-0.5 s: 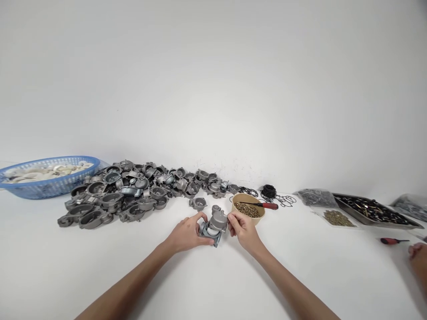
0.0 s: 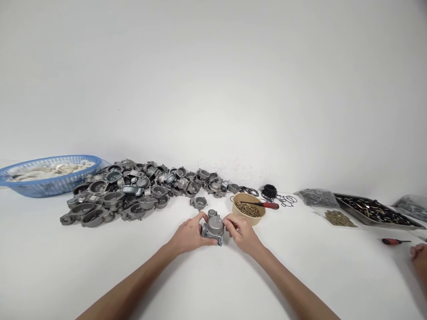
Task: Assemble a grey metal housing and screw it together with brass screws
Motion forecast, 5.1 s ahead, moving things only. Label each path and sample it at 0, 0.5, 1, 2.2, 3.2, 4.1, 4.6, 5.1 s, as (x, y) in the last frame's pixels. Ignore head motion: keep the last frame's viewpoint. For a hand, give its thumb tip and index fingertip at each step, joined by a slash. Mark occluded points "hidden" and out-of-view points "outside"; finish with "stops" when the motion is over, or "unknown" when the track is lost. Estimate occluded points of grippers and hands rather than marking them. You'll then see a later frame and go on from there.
left hand: (216, 241)/(208, 225) (214, 246)/(209, 216) (220, 248)/(220, 216) (219, 239)/(216, 211) (208, 220)/(209, 219) (208, 229)/(207, 228) stops
right hand: (224, 220)/(224, 231) (272, 199)/(274, 196) (265, 200)/(266, 200) (270, 197)/(269, 199) (264, 199)/(265, 199) (269, 197)/(271, 198) (271, 197)/(269, 197) (266, 201)/(264, 202)

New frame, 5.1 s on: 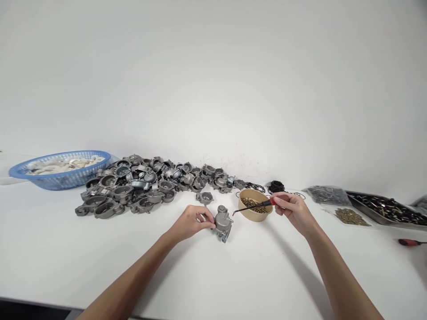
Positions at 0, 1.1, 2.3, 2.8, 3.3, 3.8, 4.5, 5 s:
red-handled screwdriver: (269, 203) (266, 206) (261, 210) (258, 192) (245, 196) (242, 198) (234, 200) (236, 201)
small brass screw: (234, 214) (232, 219) (230, 224) (230, 214) (231, 223) (230, 225) hidden hidden
left hand: (217, 225)/(214, 224) (229, 241)/(225, 211) (225, 236)/(226, 216) (225, 235)/(225, 217) (226, 235)/(226, 216) (226, 235)/(225, 217) (224, 233)/(226, 213) (224, 232)/(230, 216)
right hand: (275, 197)/(272, 198) (273, 200)/(269, 200) (266, 202)/(264, 206) (267, 186)/(266, 181) (247, 191)/(245, 187) (244, 192)/(242, 188) (238, 198)/(225, 181) (240, 194)/(229, 180)

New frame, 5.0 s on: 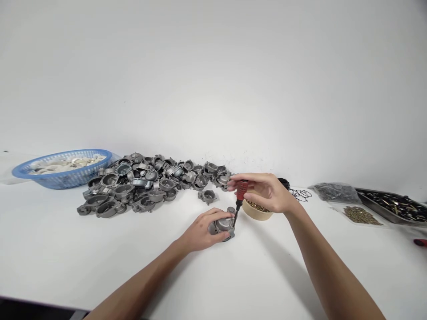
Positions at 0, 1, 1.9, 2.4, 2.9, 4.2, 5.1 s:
red-handled screwdriver: (239, 202) (240, 200) (236, 204) (245, 197) (231, 204) (222, 207) (229, 203)
left hand: (227, 233)/(233, 216) (225, 233)/(233, 216) (222, 234)/(232, 220) (225, 242)/(228, 217) (222, 247)/(222, 216) (221, 240)/(221, 217) (222, 237)/(221, 203)
right hand: (244, 195)/(232, 179) (241, 196)/(234, 180) (238, 203)/(231, 186) (248, 192)/(245, 174) (232, 204)/(230, 183) (225, 204)/(214, 184) (228, 197)/(228, 189)

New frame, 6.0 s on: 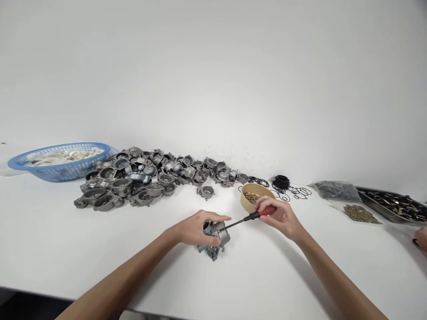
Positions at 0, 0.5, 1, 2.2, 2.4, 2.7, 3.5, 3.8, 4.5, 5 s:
grey metal housing base with white insert: (211, 242) (213, 246) (213, 246) (213, 246) (213, 246) (213, 246) (213, 237) (212, 225) (217, 228) (308, 187)
grey metal housing cover: (222, 234) (224, 239) (224, 239) (224, 239) (224, 239) (224, 238) (221, 231) (220, 221) (233, 229) (321, 184)
red-handled screwdriver: (256, 215) (260, 217) (261, 218) (260, 219) (260, 220) (260, 221) (270, 210) (272, 195) (266, 200) (266, 200)
left hand: (219, 243)/(231, 220) (221, 250)/(237, 227) (220, 249)/(237, 229) (218, 247)/(235, 230) (218, 245)/(235, 229) (218, 248)/(234, 229) (217, 241)/(230, 222) (219, 232)/(224, 210) (225, 245)/(224, 199) (217, 235)/(221, 206)
right hand: (261, 216)/(261, 213) (267, 214)/(264, 210) (267, 215)/(265, 211) (264, 213)/(265, 219) (262, 220)/(263, 217) (260, 209)/(270, 223) (276, 207)/(271, 207) (272, 198)/(270, 191) (224, 244)/(222, 206) (298, 189)/(323, 172)

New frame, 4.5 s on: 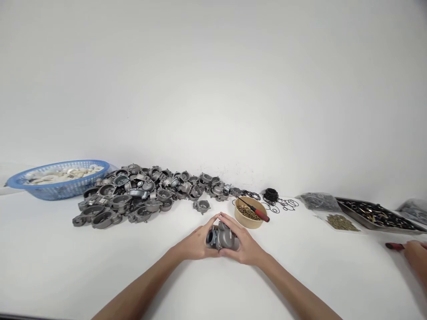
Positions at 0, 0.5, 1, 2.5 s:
grey metal housing base with white insert: (214, 236) (288, 198) (315, 220) (328, 227)
grey metal housing cover: (228, 236) (297, 196) (321, 214) (332, 222)
left hand: (222, 254)/(219, 212) (214, 246)/(217, 218) (213, 249)/(220, 235) (211, 224)/(213, 220)
right hand: (220, 253)/(218, 218) (281, 201)/(300, 185) (307, 211)/(323, 209) (220, 253)/(233, 261)

